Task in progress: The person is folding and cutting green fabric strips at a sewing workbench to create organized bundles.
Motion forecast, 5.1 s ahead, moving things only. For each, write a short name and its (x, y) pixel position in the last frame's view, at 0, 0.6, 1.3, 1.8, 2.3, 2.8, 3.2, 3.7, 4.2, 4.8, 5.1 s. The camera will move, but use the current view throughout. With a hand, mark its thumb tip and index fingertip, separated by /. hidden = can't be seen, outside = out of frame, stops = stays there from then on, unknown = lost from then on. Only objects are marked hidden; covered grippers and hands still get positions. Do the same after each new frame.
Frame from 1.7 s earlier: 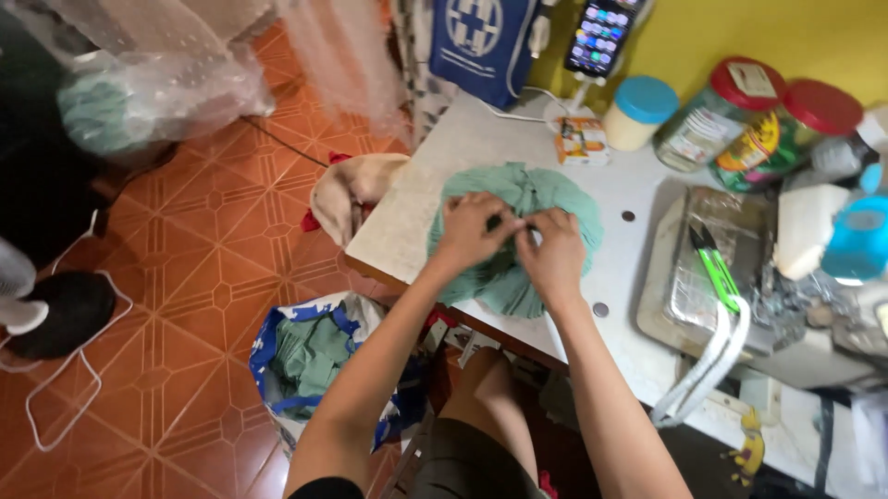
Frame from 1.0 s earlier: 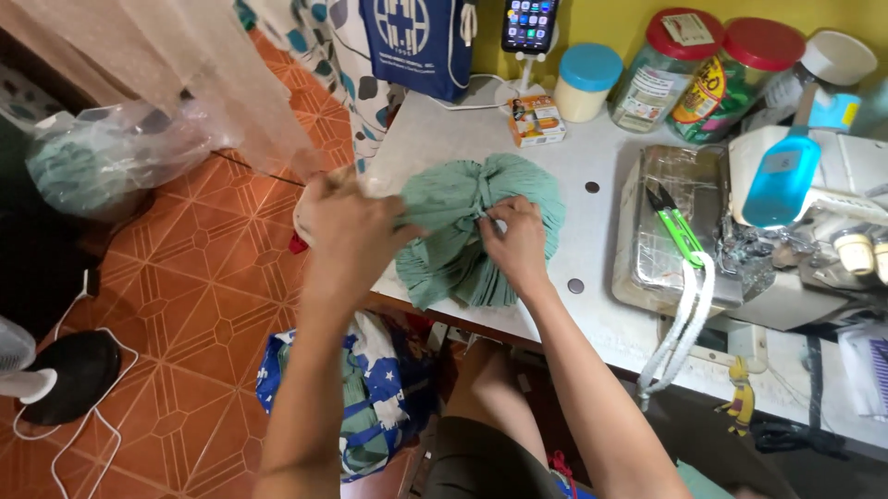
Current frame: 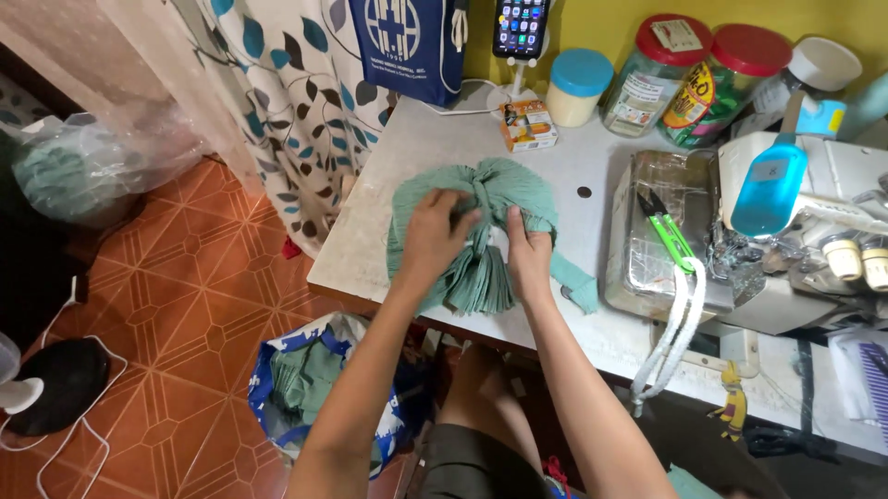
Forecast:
green fabric tie strip: (484, 215) (484, 211) (477, 209) (476, 218) (476, 221) (474, 215) (467, 212) stops
left hand: (480, 215)/(468, 199) (467, 200)/(468, 215) (475, 212)/(466, 194) (472, 229)/(470, 214) (465, 233)/(468, 222) (465, 215)/(464, 202) (461, 213)/(457, 199) stops
right hand: (516, 215)/(505, 251) (528, 207)/(525, 230) (492, 214)/(487, 208) (492, 218)/(489, 220) (488, 216)/(487, 220) (487, 210)/(476, 205) (487, 216)/(483, 221) (492, 217)/(490, 224) (488, 216)/(491, 224) (488, 215)/(486, 224) (493, 210)/(484, 219)

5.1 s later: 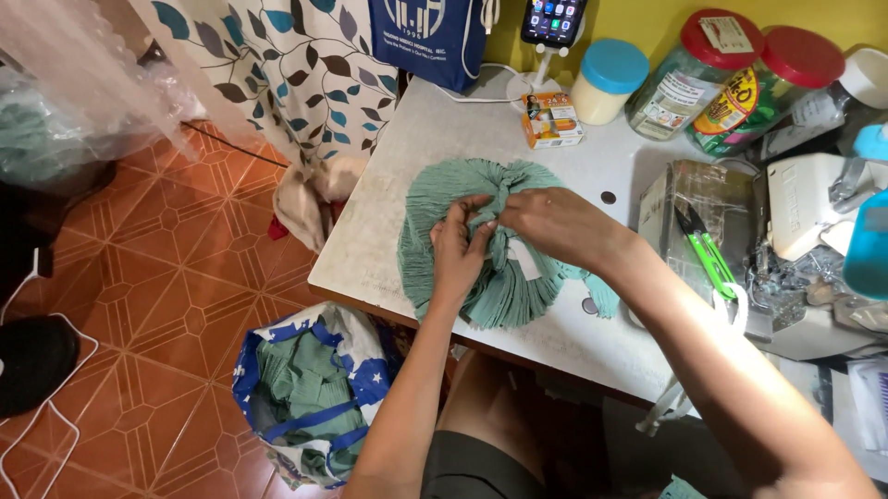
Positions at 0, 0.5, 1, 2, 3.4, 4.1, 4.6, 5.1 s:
green fabric tie strip: (494, 212) (494, 217) (498, 221) (494, 227) (499, 236) (536, 240) (550, 259) (540, 259)
left hand: (491, 221)/(485, 198) (492, 223)/(488, 209) (490, 221)/(486, 204) (476, 212)/(488, 205) (465, 214)/(476, 210) (517, 244)/(518, 221) (550, 250)/(556, 248) (549, 263)/(538, 268)
right hand: (523, 218)/(511, 227) (511, 232)/(517, 236) (505, 242)/(512, 246) (505, 247)/(509, 221) (573, 249)/(574, 244) (567, 236)/(556, 250) (565, 263)/(556, 274) (554, 260)/(546, 273)

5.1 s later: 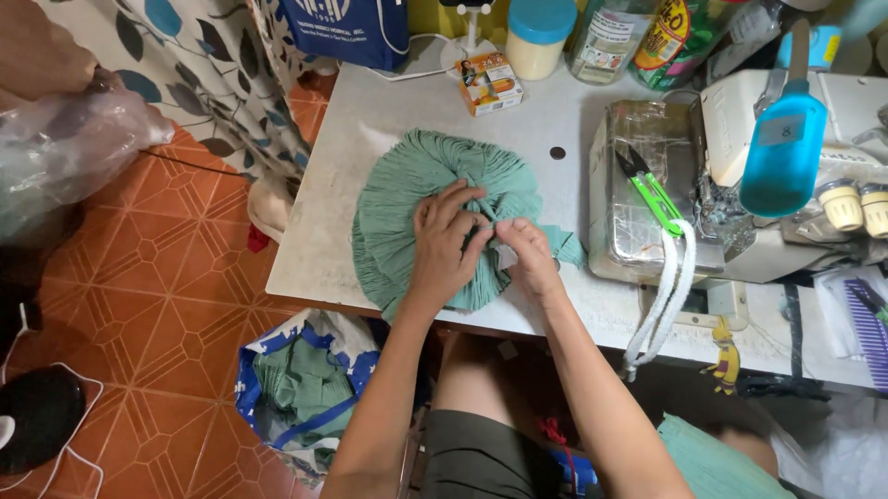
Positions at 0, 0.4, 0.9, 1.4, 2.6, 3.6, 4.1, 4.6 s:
bundle of green ribbed fabric pieces: (445, 222) (445, 222) (442, 222) (442, 227) (450, 217) (450, 217) (451, 221) (472, 217)
green fabric tie strip: (491, 223) (488, 219) (487, 227) (485, 222) (478, 230) (479, 214) (484, 212) (497, 206)
left hand: (492, 226)/(483, 233) (490, 234)/(476, 248) (487, 241)/(469, 252) (477, 219)/(477, 217) (478, 214)/(472, 225) (464, 207)/(474, 206) (475, 214)/(479, 211) (484, 214)/(486, 215)
right hand: (510, 222)/(505, 236) (496, 208)/(496, 229) (501, 216)/(501, 234) (489, 235)/(494, 227) (481, 253)/(467, 252) (494, 214)/(492, 215) (498, 211)/(495, 213) (508, 207)/(504, 208)

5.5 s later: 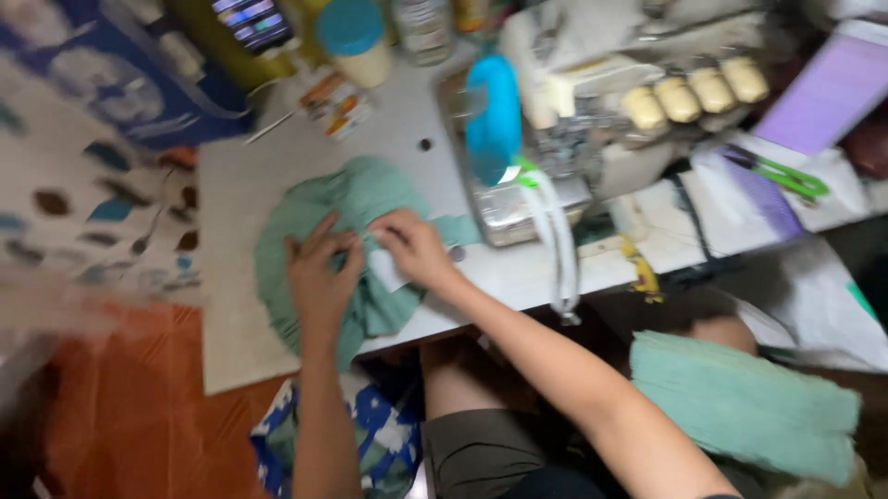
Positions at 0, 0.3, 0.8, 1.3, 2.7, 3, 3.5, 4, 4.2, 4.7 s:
bundle of green ribbed fabric pieces: (347, 256) (339, 258) (338, 257) (321, 265) (318, 272) (322, 271) (329, 270) (338, 275) (334, 278) (332, 295)
green fabric tie strip: (366, 237) (363, 237) (362, 238) (331, 250) (315, 265) (319, 266) (326, 268) (329, 294) (325, 292) (338, 361)
green thread snips with white cord: (524, 173) (524, 173) (524, 173) (524, 173) (350, 242) (352, 243) (358, 250) (416, 254) (449, 252) (375, 295)
left hand: (355, 242)/(358, 247) (357, 241)/(358, 249) (355, 242)/(356, 246) (337, 257)/(330, 256) (318, 273)/(296, 257) (313, 273)/(291, 259) (319, 275)/(289, 261) (279, 277)/(272, 267) (283, 292)/(280, 280) (340, 393)/(341, 380)
right hand: (377, 229)/(369, 226) (374, 232)/(368, 229) (370, 237)/(368, 235) (392, 217)/(386, 220) (339, 260)/(336, 241) (345, 260)/(344, 244) (344, 270)/(352, 253) (398, 275)/(410, 265) (424, 275)/(433, 257) (362, 311)/(349, 295)

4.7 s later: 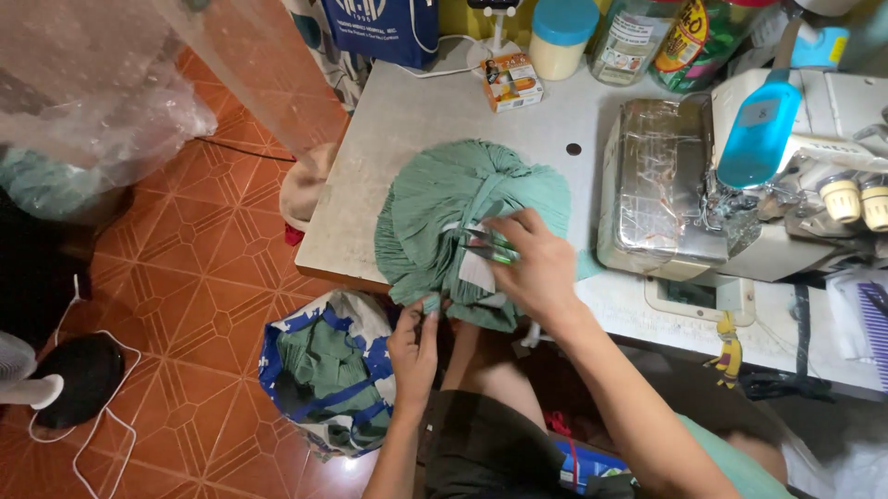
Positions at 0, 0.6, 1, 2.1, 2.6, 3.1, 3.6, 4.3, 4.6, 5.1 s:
bundle of green ribbed fabric pieces: (472, 226) (469, 216) (463, 201) (507, 159) (504, 154) (506, 144) (497, 192) stops
green fabric tie strip: (441, 284) (402, 332) (390, 342) (418, 279) (450, 299) (480, 318) (508, 335) (698, 415) (740, 450) outside
green thread snips with white cord: (494, 247) (461, 229) (460, 172) (493, 188) (508, 146) (505, 149) (578, 313) (751, 460) outside outside
left hand: (430, 311)/(436, 301) (370, 341)/(382, 350) (340, 356)/(351, 359) (384, 300)/(394, 291) unknown
right hand: (487, 252)/(487, 232) (477, 231)/(470, 180) (479, 194)/(466, 153) (486, 197)/(508, 141) (523, 163)/(515, 121) (525, 150)/(513, 115) (545, 315)/(535, 278) (725, 443)/(723, 442) (798, 481)/(795, 478) outside

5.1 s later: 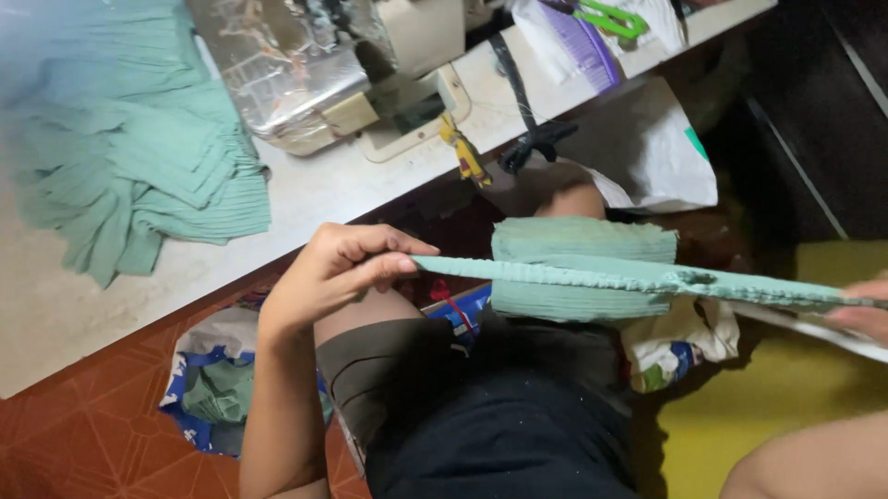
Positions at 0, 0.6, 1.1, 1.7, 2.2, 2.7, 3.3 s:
green fabric tie strip: (624, 279) (678, 366) (579, 357) (680, 390) (752, 413) hidden hidden
green thread snips with white cord: (871, 298) (887, 330) (529, 82) stops
folded stack of green fabric: (583, 270) (583, 270) (583, 270) (583, 270) (603, 292) (587, 293) (579, 285)
left hand: (413, 265)/(434, 256) (563, 359)/(563, 353) (504, 384)/(489, 380) (567, 344)/(556, 335) (622, 282)/(596, 223) (609, 293)/(575, 229) (601, 272)/(567, 229)
right hand: (835, 326)/(803, 311) (855, 316)/outside (539, 92)/(535, 56) (568, 338)/(534, 314) (786, 429)/(770, 424) (589, 353)/(584, 354) (636, 309)/(585, 284)

